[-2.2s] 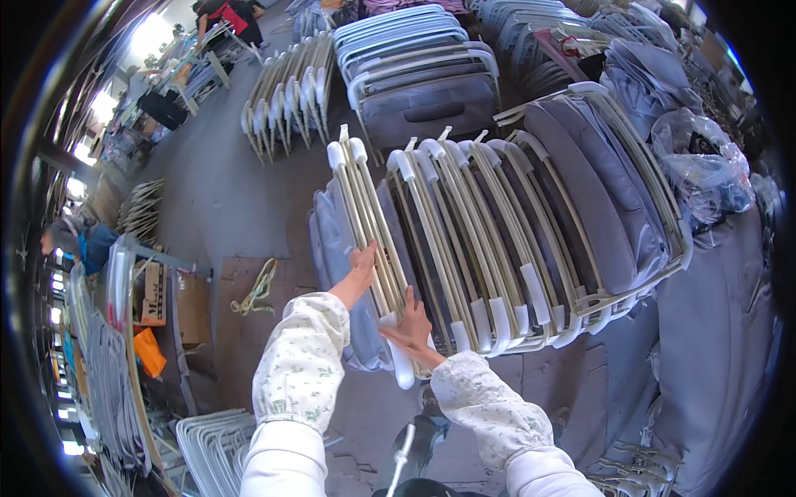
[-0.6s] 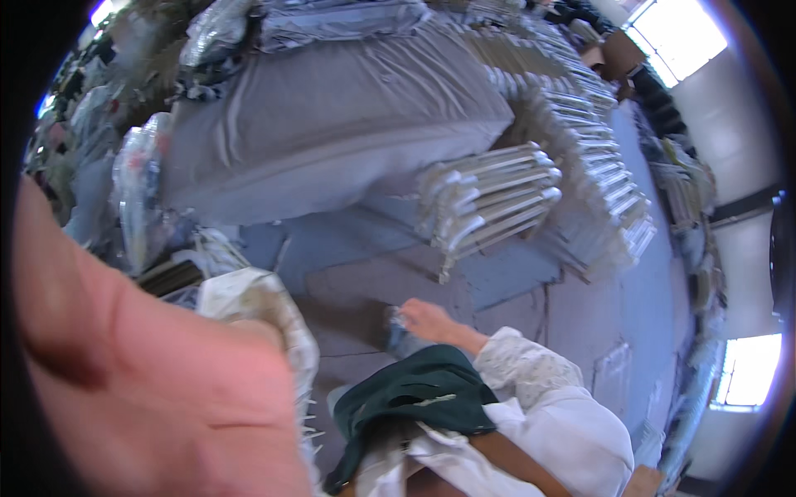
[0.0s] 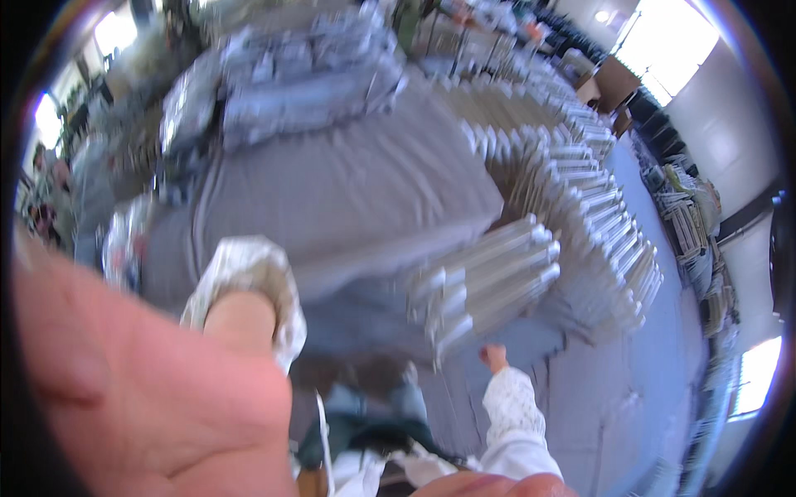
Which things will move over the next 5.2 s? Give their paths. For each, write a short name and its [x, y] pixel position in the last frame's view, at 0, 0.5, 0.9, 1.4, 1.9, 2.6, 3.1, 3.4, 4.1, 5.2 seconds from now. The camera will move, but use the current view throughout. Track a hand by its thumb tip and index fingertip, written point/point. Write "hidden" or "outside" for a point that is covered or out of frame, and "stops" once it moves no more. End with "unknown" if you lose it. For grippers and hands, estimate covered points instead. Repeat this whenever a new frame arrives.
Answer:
cream folding frame with white corners: [500, 306] [487, 305] [515, 325] [559, 335] [388, 151] [465, 75] [262, 128] [259, 184] [283, 199] [309, 170]
left hand: outside/[118, 446] [385, 341]/[329, 250] unknown
right hand: [481, 346]/[480, 342] [470, 305]/[468, 306] [524, 325]/[522, 334] [618, 287]/[609, 286] [531, 37]/[519, 37] outside [524, 65]/[469, 30] [387, 58]/[380, 60] [334, 104]/[340, 107] [312, 160]/[305, 151]

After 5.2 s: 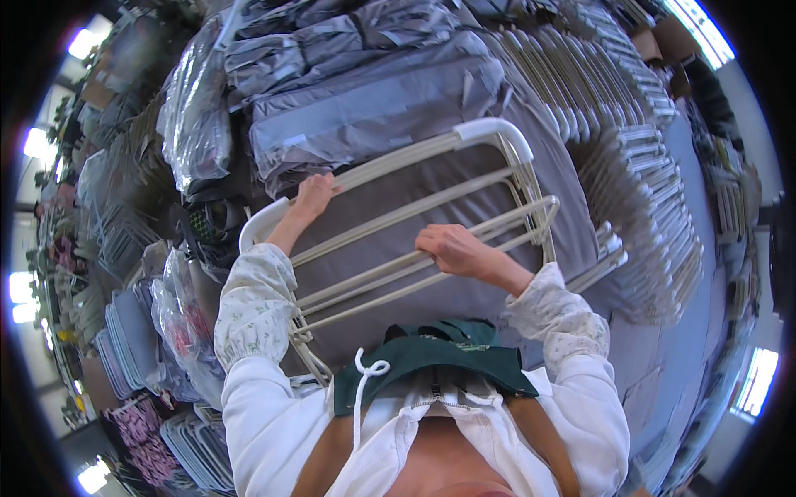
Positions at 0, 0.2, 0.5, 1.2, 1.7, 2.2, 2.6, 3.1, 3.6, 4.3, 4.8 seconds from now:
cream folding frame with white corners: [404, 224] [406, 227] [387, 226] stops
grey fabric cover: [373, 122] [373, 122] [377, 117] [371, 312] [352, 402] [461, 385] [430, 319] [422, 320] [426, 325] [427, 313] [410, 318]
left hand: [339, 183]/[326, 186] [334, 163]/[322, 157] [279, 137]/[279, 139] [122, 295]/[131, 272] [181, 473]/[184, 456] [340, 431]/[334, 409] [312, 315]/[304, 319] [313, 313]/[304, 312] [423, 298]/[423, 291] [434, 289]/[426, 282] [422, 278]/[419, 279]
right hand: [433, 261]/[423, 250] [443, 139]/[436, 123] [486, 80]/[476, 78] [602, 280]/[583, 252] [546, 240]/[535, 230] [560, 278]/[558, 279] [494, 225]/[492, 212] [412, 278]/[422, 275] [438, 285]/[434, 280] [442, 276]/[438, 272] [431, 277]/[439, 275]

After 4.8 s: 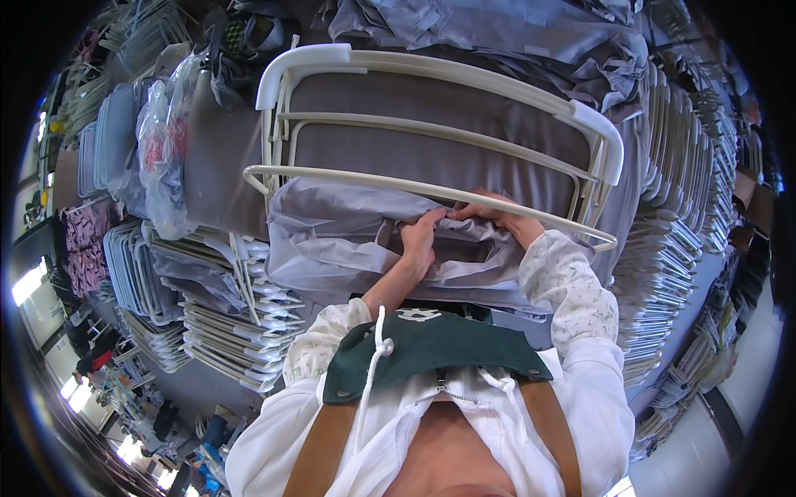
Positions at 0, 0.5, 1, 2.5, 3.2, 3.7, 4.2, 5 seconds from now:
grey fabric cover: [404, 242] [411, 255] [375, 244] [446, 245] [445, 253] [453, 253] [442, 250] [439, 248]
left hand: [440, 209]/[435, 206] [341, 290]/[328, 284] [328, 241]/[323, 223] [296, 178]/[298, 177] [531, 263]/[532, 249] [540, 257]/[535, 250] [532, 231]/[528, 226] [315, 197]/[318, 181]
right hand: [451, 214]/[458, 217] [465, 204]/[475, 207] [321, 193]/[329, 183] [548, 271]/[581, 232] [562, 228]/[563, 221] [564, 241]/[566, 231] [562, 241]/[565, 232] [559, 235]/[563, 225]

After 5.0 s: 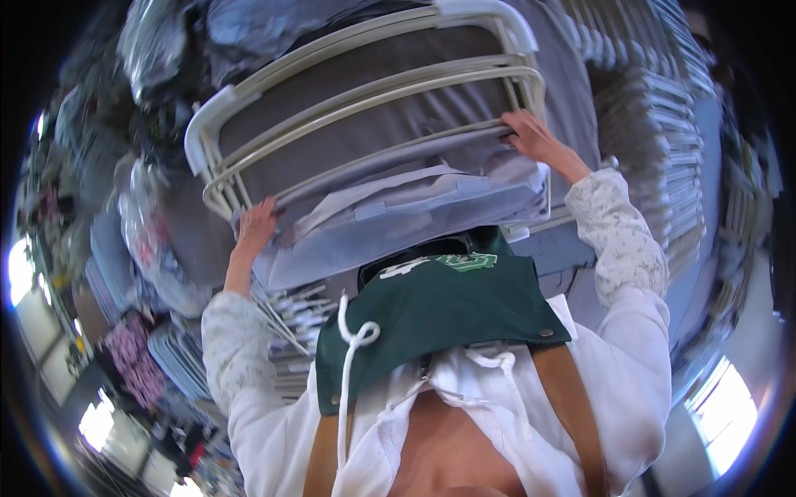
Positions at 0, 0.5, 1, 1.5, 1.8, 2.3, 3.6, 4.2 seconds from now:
cream folding frame with white corners: [367, 106] [367, 106] [367, 106] [367, 106] [350, 89] [347, 103] [366, 102] [378, 101]
grey fabric cover: [398, 205] [402, 200] [386, 200] [375, 187] [363, 171] [335, 177] [404, 157] [445, 140]
left hand: [276, 218]/[273, 203] [302, 244]/[296, 231] [264, 192]/[263, 197] [265, 163]/[261, 164] [275, 158]/[277, 153] [268, 232]/[270, 223] [346, 120]/[347, 126] [457, 105]/[445, 106]
right hand: [512, 135]/[509, 123] [492, 229]/[505, 233] [448, 219]/[453, 207] [431, 146]/[424, 140] [315, 109]/[325, 106] [325, 97]/[324, 93] [503, 88]/[495, 84] [517, 84]/[497, 90]

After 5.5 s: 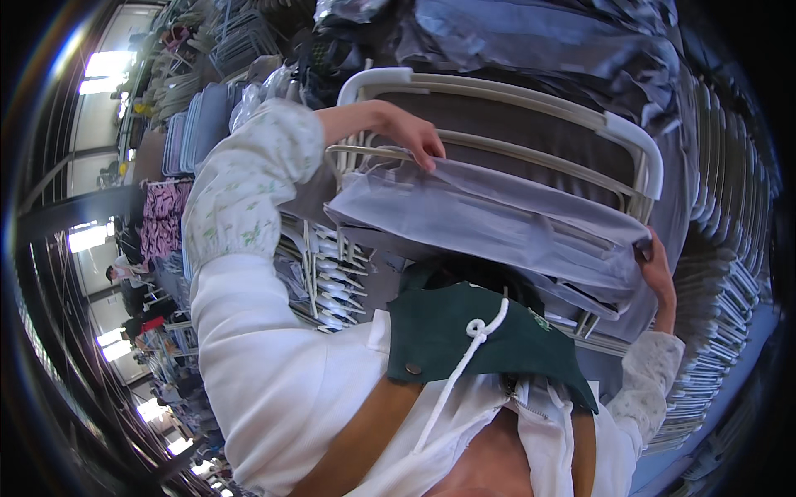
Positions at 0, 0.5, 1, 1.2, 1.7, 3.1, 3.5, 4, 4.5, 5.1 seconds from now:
cream folding frame with white corners: [498, 155] [449, 147] [396, 145] [393, 144] [386, 143] [371, 140] [361, 142] [350, 153] [344, 156] [457, 159]
grey fabric cover: [491, 230] [446, 219] [402, 207] [398, 216] [391, 216] [377, 203] [367, 205] [357, 222] [359, 226] [448, 230]
left hand: [444, 176]/[437, 177] [384, 179]/[387, 179] [348, 151]/[351, 144] [343, 177]/[339, 178] [334, 177]/[356, 167] [353, 170]/[356, 169] [332, 191]/[326, 183] [345, 211]/[349, 192] [333, 188]/[350, 178] [332, 188]/[341, 182]
right hand: [633, 243]/[632, 221] [402, 173]/[410, 158] [407, 166]/[399, 159] [400, 202]/[391, 193] [375, 185]/[378, 182] [350, 223]/[342, 209] [345, 213]/[325, 199] [327, 189]/[325, 184] [338, 201]/[319, 192] [554, 223]/[566, 214]

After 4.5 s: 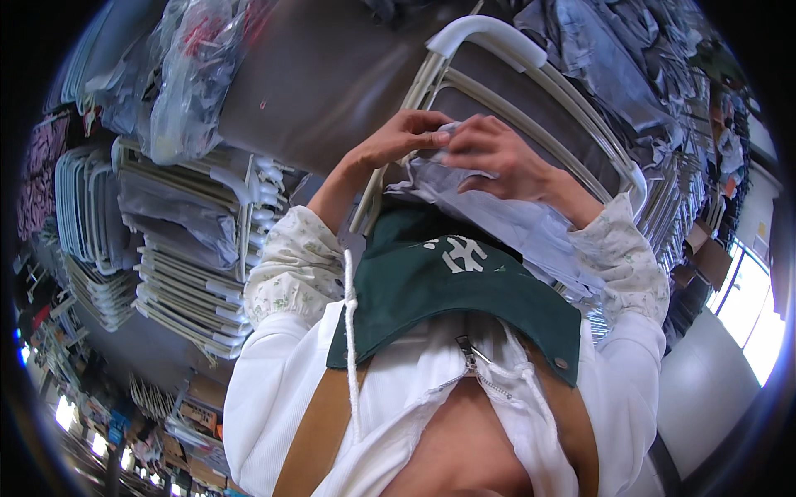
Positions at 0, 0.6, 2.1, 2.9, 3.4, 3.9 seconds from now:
cream folding frame with white corners: [529, 130] [563, 163] [610, 228] [353, 449] [231, 425] [197, 346]
grey fabric cover: [510, 217] [531, 219] [563, 275] [375, 450] [253, 436] [191, 358]
left hand: [447, 142]/[456, 131] [413, 130]/[415, 123] [637, 113]/[618, 110] [357, 496]/[358, 492] [206, 439]/[203, 425] [188, 342]/[191, 341]
right hand: [472, 169]/[455, 149] [590, 230]/[599, 227] [637, 295]/[643, 289] [527, 429]/[525, 397] [268, 405]/[262, 397] [246, 362]/[245, 354]

